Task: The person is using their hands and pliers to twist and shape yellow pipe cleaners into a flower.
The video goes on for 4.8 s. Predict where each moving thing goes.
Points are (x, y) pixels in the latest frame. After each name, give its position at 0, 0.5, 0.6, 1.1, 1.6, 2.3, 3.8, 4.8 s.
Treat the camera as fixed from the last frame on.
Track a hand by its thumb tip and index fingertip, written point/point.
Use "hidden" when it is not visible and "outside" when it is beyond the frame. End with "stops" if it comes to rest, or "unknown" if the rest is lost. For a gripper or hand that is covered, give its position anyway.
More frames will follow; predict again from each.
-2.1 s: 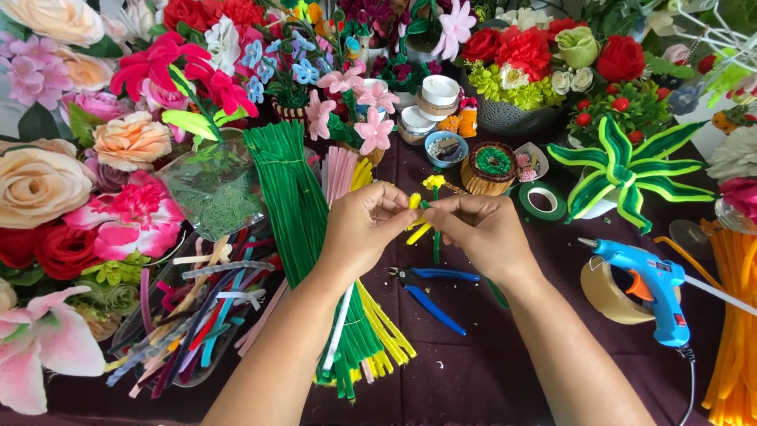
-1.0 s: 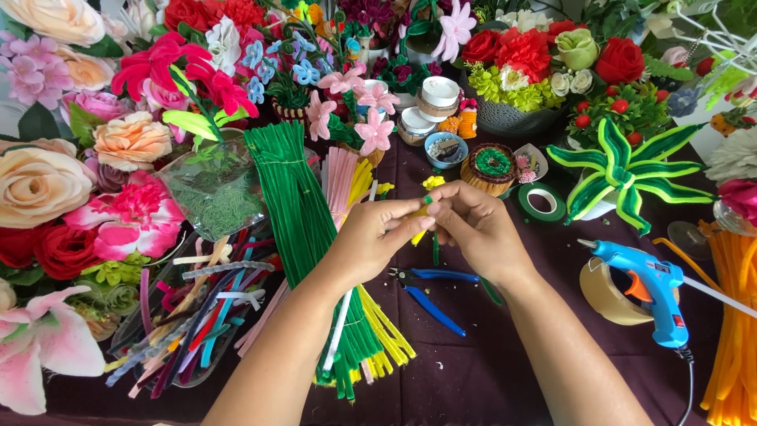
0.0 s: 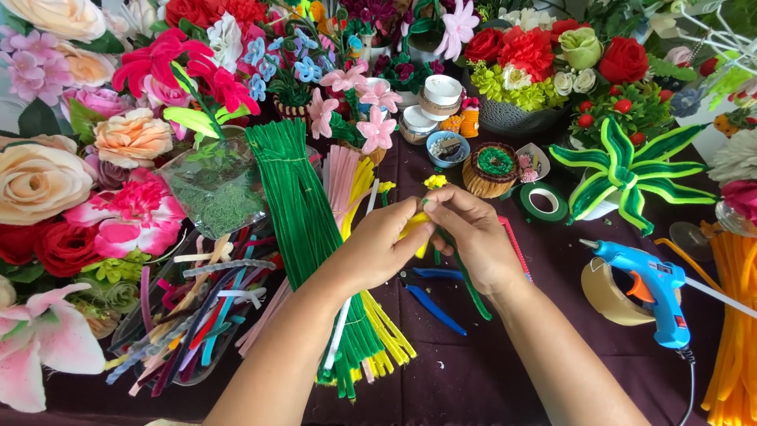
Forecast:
left hand: (434, 226)/(435, 222) (420, 223)/(417, 236) (420, 220)/(420, 237) (414, 219)/(404, 250) (417, 229)/(393, 261) (410, 229)/(397, 257) (412, 210)/(414, 222) (414, 222)/(415, 249)
right hand: (431, 205)/(425, 210) (432, 204)/(428, 206) (436, 202)/(432, 206) (418, 242)/(412, 194) (421, 241)/(422, 224) (423, 232)/(424, 227) (432, 211)/(442, 208) (432, 217)/(429, 216)

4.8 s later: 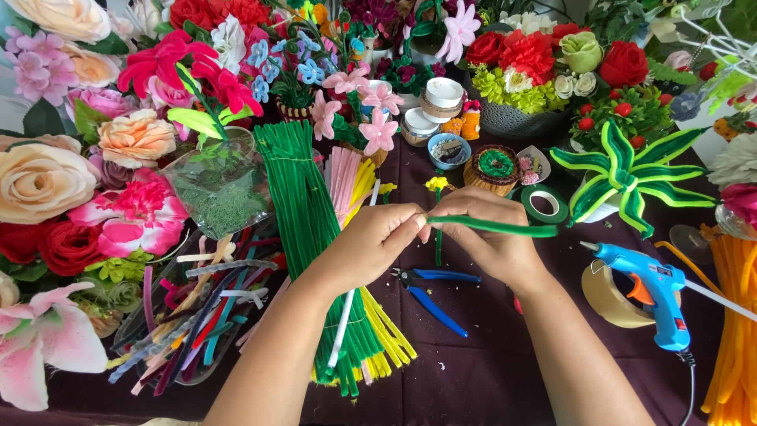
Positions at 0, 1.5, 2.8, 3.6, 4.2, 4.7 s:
left hand: (415, 223)/(416, 250) (424, 229)/(428, 256) (411, 220)/(417, 247) (412, 220)/(417, 249) (418, 223)/(398, 259) (410, 222)/(413, 251)

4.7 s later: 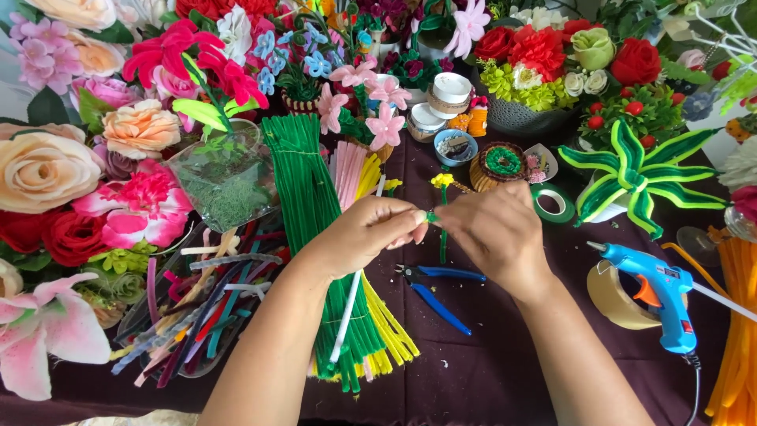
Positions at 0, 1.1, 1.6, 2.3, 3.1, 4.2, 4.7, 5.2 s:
yellow pipe cleaner flower with green stem: (429, 218) (428, 188) (424, 178) (447, 186) (447, 193) (438, 186) (434, 187) (443, 201)
left hand: (417, 218)/(420, 248) (433, 224)/(412, 161) (448, 197)/(447, 212) (456, 207)/(449, 216) (457, 215)/(445, 216) (448, 203)/(447, 210) (439, 195)/(439, 196) (442, 211)/(445, 208)
right hand: (442, 218)/(436, 212) (455, 200)/(448, 197) (435, 202)/(429, 203) (447, 180)/(447, 167) (462, 193)/(467, 187) (440, 198)/(446, 190) (442, 204)/(430, 210) (457, 198)/(456, 192)

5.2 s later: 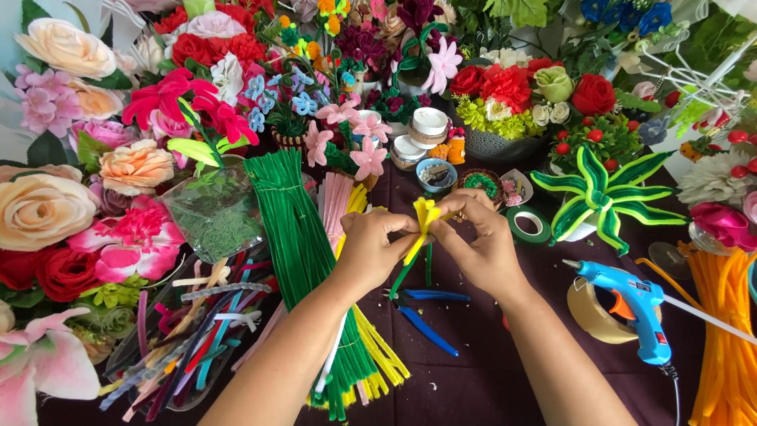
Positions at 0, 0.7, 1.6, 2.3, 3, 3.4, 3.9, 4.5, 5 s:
left hand: (423, 235)/(426, 232) (432, 236)/(431, 239) (416, 227)/(420, 224) (426, 243)/(428, 240) (424, 229)/(424, 235) (410, 227)/(413, 225) (411, 230)/(414, 223) (424, 235)/(432, 224) (434, 239)/(428, 234)
right hand: (436, 222)/(435, 216) (439, 211)/(452, 216) (427, 219)/(423, 195) (436, 230)/(437, 222) (429, 217)/(426, 215) (423, 219)/(415, 206) (427, 225)/(406, 225) (433, 218)/(431, 223) (417, 222)/(418, 218)

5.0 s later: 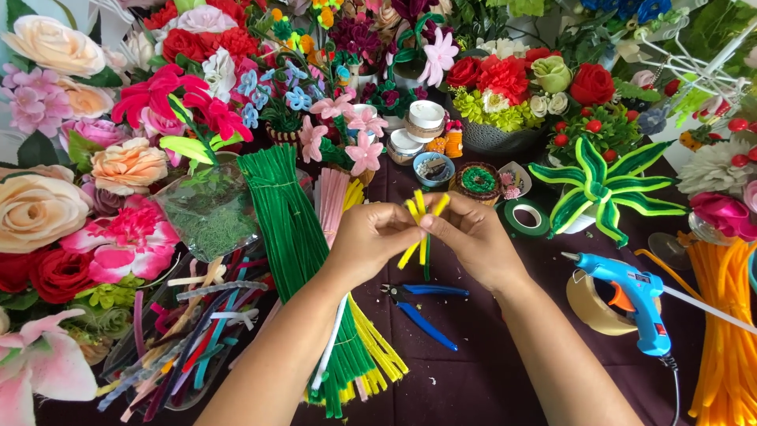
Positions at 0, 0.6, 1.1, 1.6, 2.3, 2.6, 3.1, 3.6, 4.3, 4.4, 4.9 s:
yellow pipe cleaner flower with green stem: (423, 221) (422, 223) (414, 212) (404, 201) (419, 220) (412, 214) (406, 202) (406, 203) (423, 227) (422, 225) (400, 201)
left hand: (431, 234)/(425, 229) (428, 228)/(428, 225) (418, 213)/(418, 212) (409, 201)/(411, 197) (422, 224)/(424, 225) (413, 214)/(417, 216) (409, 201)/(410, 202) (411, 202)/(412, 204) (427, 232)/(425, 235) (421, 228)/(425, 232) (403, 198)/(406, 200)
right hand: (414, 218)/(414, 213) (435, 205)/(430, 201) (436, 200)/(437, 189) (412, 218)/(415, 211) (421, 211)/(424, 199) (442, 194)/(440, 195) (404, 231)/(410, 219) (416, 225)/(413, 216) (416, 219)/(417, 218) (422, 215)/(421, 212) (407, 224)/(415, 218)

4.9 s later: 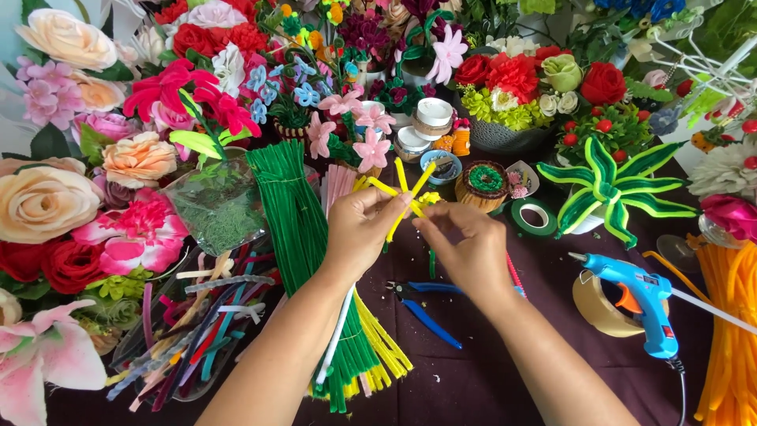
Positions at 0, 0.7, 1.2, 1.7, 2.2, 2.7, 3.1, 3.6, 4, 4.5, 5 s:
yellow pipe cleaner flower with green stem: (408, 198) (419, 204) (411, 197) (427, 227) (430, 228) (431, 226) (429, 223) (431, 216) (432, 217) (433, 217) (424, 211)
left hand: (411, 195)/(414, 197) (420, 205)/(421, 200) (414, 198)/(412, 192) (432, 230)/(436, 226) (429, 231)/(432, 226) (423, 228)/(432, 222) (434, 227)/(436, 217) (429, 222)/(433, 209) (430, 221)/(434, 207) (434, 224)/(436, 211) (425, 217)/(426, 207)
right hand: (415, 221)/(423, 215) (437, 203)/(439, 205) (420, 223)/(410, 228) (453, 209)/(439, 215) (443, 228)/(438, 236) (443, 240)/(442, 234) (441, 239)/(441, 229) (434, 223)/(437, 218) (436, 224)/(443, 221) (439, 224)/(447, 227) (429, 214)/(432, 211)

